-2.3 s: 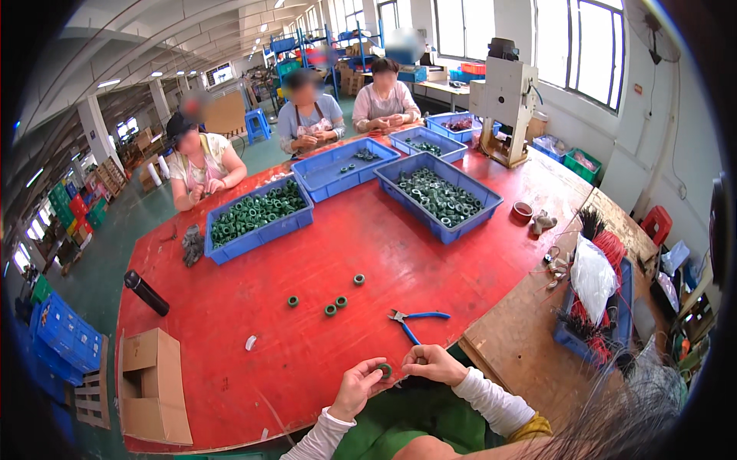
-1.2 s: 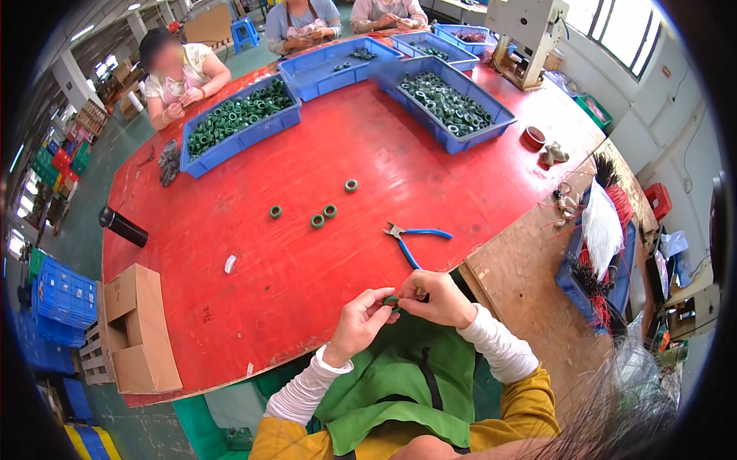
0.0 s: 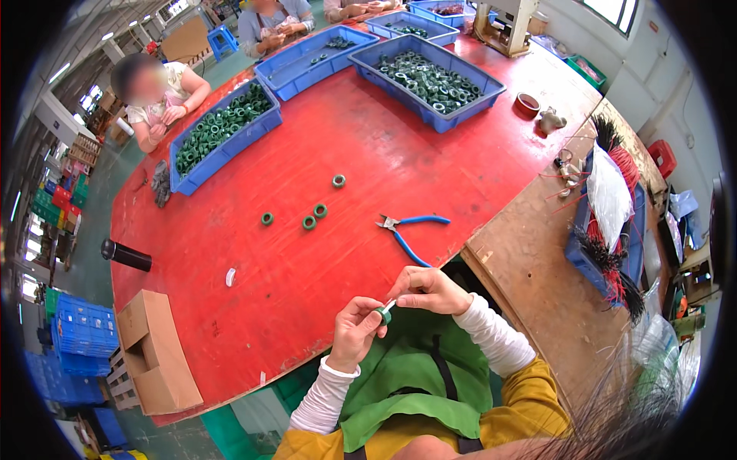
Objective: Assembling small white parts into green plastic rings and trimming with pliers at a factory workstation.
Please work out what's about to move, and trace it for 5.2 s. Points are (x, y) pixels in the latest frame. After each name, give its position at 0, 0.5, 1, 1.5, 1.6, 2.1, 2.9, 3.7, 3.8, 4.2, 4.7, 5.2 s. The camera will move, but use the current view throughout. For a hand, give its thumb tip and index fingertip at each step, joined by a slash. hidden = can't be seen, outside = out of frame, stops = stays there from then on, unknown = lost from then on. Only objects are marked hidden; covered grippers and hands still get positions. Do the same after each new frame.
green ring: (383, 315) (387, 310) (389, 302) (382, 291) (380, 288) (383, 290) (388, 293) (381, 279) (381, 278) (384, 284) (388, 299) (388, 294)
small white strip: (389, 305) (393, 299) (385, 306) (381, 299) (381, 300) (393, 270) (389, 293) (383, 293) (382, 293) (394, 280) (393, 281) (389, 303)
left hand: (378, 313)/(380, 306) (374, 308)/(383, 298) (374, 300)/(379, 292) (373, 295)/(373, 288) (371, 292)/(371, 285) (381, 292)/(379, 284) (379, 293)/(384, 282) (372, 282)/(372, 275) (372, 282)/(372, 275) (376, 288)/(377, 279) (380, 298)/(382, 289) (379, 294)/(383, 285)
right hand: (402, 306)/(395, 298) (401, 296)/(391, 291) (401, 301)/(396, 285) (389, 310)/(391, 302) (388, 308)/(391, 300) (392, 280)/(397, 268) (396, 293)/(389, 284) (394, 295)/(394, 292) (392, 296)/(393, 293) (400, 278)/(405, 274) (397, 282)/(399, 277) (395, 293)/(395, 290)

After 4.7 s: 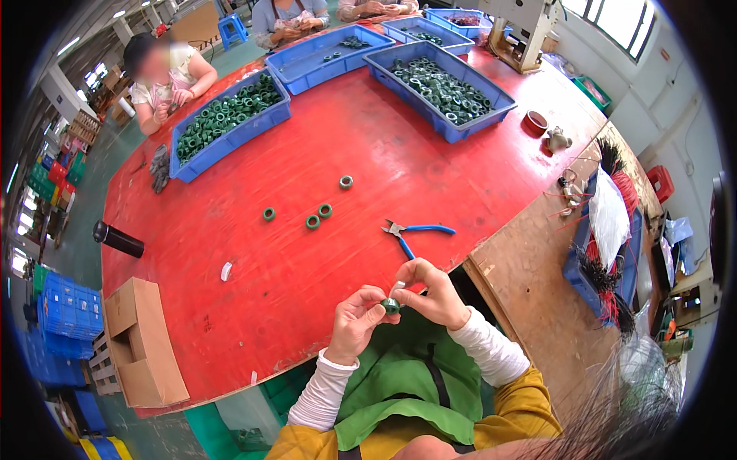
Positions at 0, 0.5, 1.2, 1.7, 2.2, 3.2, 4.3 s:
green ring: (390, 306) (390, 300) (384, 294) (380, 291) (391, 306) (386, 301) (384, 294)
small white strip: (397, 287) (391, 309) (386, 312) (399, 297) (397, 285) (387, 310) (396, 316)
left hand: (382, 304)/(385, 296) (382, 300)/(386, 291) (373, 294)/(378, 287) (369, 290)/(374, 284) (380, 303)/(388, 294) (377, 297)/(384, 292) (374, 295)/(379, 287)
right hand: (401, 290)/(403, 284) (398, 300)/(397, 297) (393, 313)/(392, 308) (396, 302)/(402, 291) (398, 295)/(402, 280) (402, 311)/(396, 296) (403, 313)/(404, 305)

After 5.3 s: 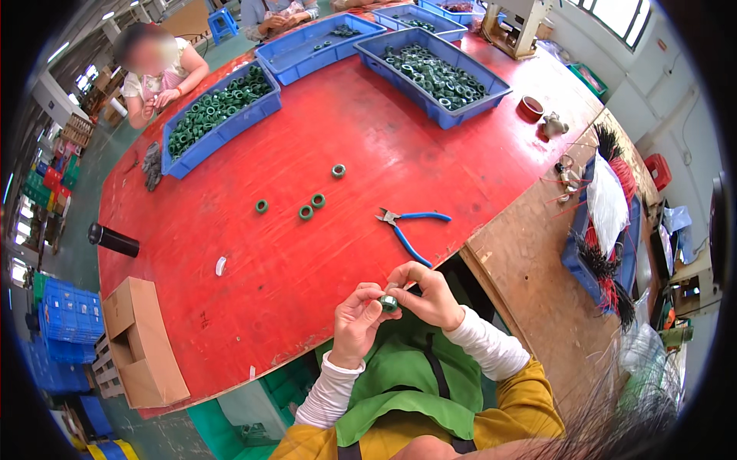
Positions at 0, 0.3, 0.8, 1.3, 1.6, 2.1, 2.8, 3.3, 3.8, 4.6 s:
green ring: (388, 304) (384, 299) (381, 295) (378, 287) (385, 296) (387, 299) (383, 294) (377, 284) (383, 290) (389, 305)
small white strip: (389, 292) (385, 302) (384, 306) (394, 303) (403, 276) (389, 289) (385, 307) (387, 308) (410, 280) (390, 290)
left hand: (378, 303)/(385, 295) (372, 300)/(378, 290) (373, 296)/(377, 288) (366, 290)/(369, 281) (375, 297)/(379, 287) (377, 301)/(382, 291) (376, 295)/(380, 286) (369, 287)/(372, 279) (375, 291)/(378, 282) (380, 305)/(386, 297)
right hand: (395, 293)/(398, 281) (394, 300)/(390, 290) (393, 309)/(390, 297) (391, 308)/(399, 299) (399, 280)/(406, 271) (397, 294)/(387, 276) (395, 299)/(384, 279) (394, 306)/(393, 299) (403, 288)/(411, 279) (396, 293)/(396, 282)

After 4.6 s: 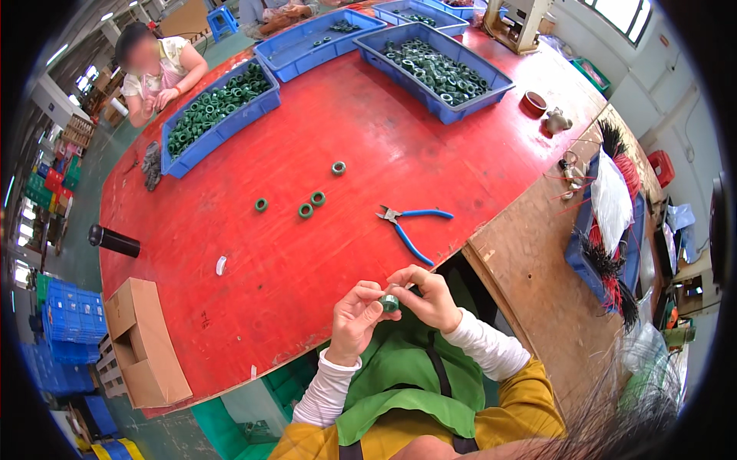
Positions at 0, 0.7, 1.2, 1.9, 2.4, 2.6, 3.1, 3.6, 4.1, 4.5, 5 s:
green ring: (389, 304) (388, 299) (383, 291) (387, 293) (389, 307) (388, 304) (386, 297) (386, 291) (387, 286) (389, 295) (391, 305)
small white strip: (390, 289) (389, 306) (397, 300) (414, 283) (397, 287) (388, 294) (386, 310) (387, 306) (388, 302) (415, 269) (397, 271)
left hand: (381, 304)/(386, 295) (381, 299)/(385, 288) (375, 292)/(378, 283) (382, 294)/(383, 285) (384, 308)/(390, 298) (379, 306)/(385, 297) (379, 297)/(386, 289) (378, 293)/(382, 286) (375, 287)/(377, 280) (383, 298)/(386, 288) (384, 305)/(390, 296)
right hand: (397, 291)/(396, 280) (402, 296)/(400, 280) (399, 302)/(406, 297) (407, 288)/(417, 279) (395, 294)/(399, 282) (395, 295)/(384, 283) (395, 300)/(388, 276) (397, 307)/(394, 301) (397, 312)/(404, 308) (415, 267)/(418, 263) (395, 274)/(400, 274)

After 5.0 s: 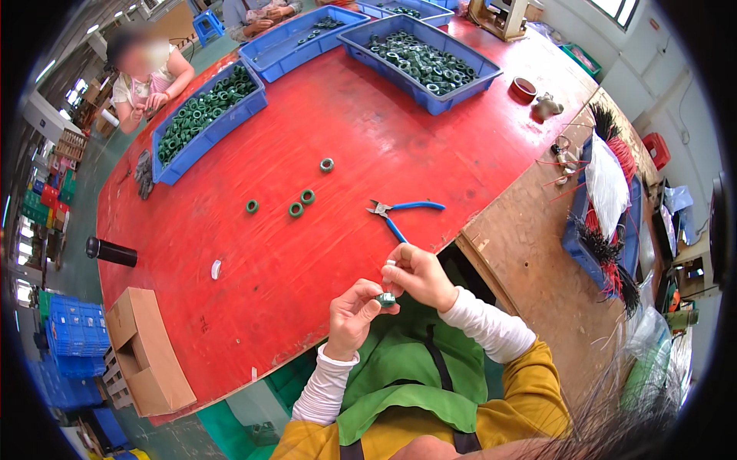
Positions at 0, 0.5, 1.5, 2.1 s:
green ring: (385, 300) (375, 296) (377, 303) (374, 289)
small white strip: (389, 266) (381, 282) (384, 292) (383, 283)
left hand: (377, 301)/(383, 292) (362, 294)/(370, 285) (359, 296)/(375, 286) (358, 286)/(374, 278)
right hand: (388, 270)/(393, 269) (389, 273)/(388, 263) (395, 292)/(391, 285) (393, 289)/(393, 281)

